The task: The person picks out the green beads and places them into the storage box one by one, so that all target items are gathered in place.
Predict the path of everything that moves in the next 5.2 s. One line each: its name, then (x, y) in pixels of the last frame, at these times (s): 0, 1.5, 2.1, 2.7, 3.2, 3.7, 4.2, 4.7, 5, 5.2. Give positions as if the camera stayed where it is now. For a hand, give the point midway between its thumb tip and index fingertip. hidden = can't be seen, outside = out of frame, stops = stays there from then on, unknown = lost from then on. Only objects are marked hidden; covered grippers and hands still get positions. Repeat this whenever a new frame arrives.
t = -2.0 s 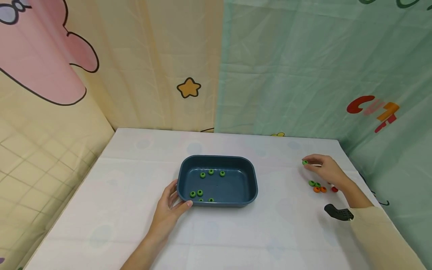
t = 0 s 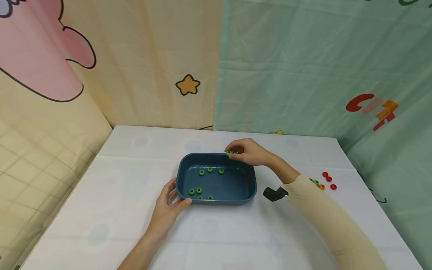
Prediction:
green bead: (229, 153) (211, 166) stops
right hand: (226, 155) (234, 155) (254, 156) (284, 158) (304, 163) (314, 170) (312, 176) stops

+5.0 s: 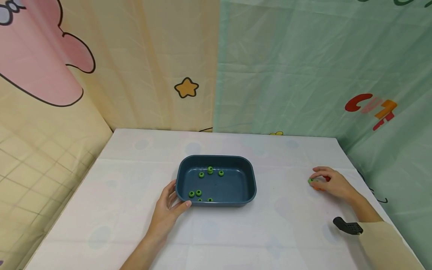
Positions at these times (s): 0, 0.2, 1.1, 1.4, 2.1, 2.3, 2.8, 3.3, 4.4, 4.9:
green bead: (310, 181) (312, 178) (297, 166) (289, 165) (267, 162) (260, 160) (239, 158) (224, 159) (214, 200) (214, 200)
right hand: (310, 181) (311, 179) (297, 168) (289, 167) (267, 163) (260, 162) (238, 159) (222, 161) (242, 159) (260, 160)

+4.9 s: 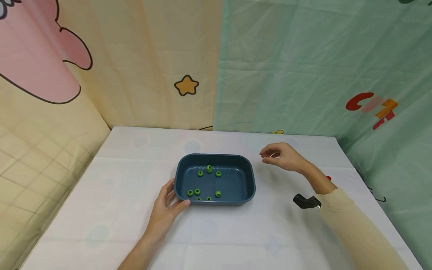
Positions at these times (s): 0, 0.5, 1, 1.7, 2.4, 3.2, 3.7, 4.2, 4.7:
green bead: (316, 182) (316, 182) (316, 182) (316, 182) (314, 180) (306, 164) (291, 160) (274, 159) (259, 160)
right hand: (260, 159) (279, 161) (301, 165) (314, 177) (313, 181) (305, 164) (290, 161) (273, 159) (257, 161)

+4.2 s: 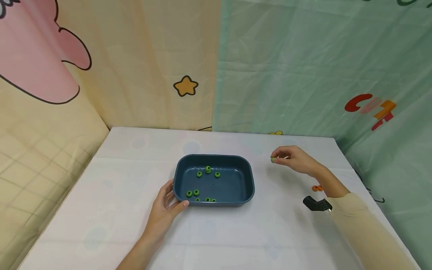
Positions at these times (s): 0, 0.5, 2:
green bead: (273, 160) (258, 160) (230, 170)
right hand: (272, 160) (256, 161) (239, 161)

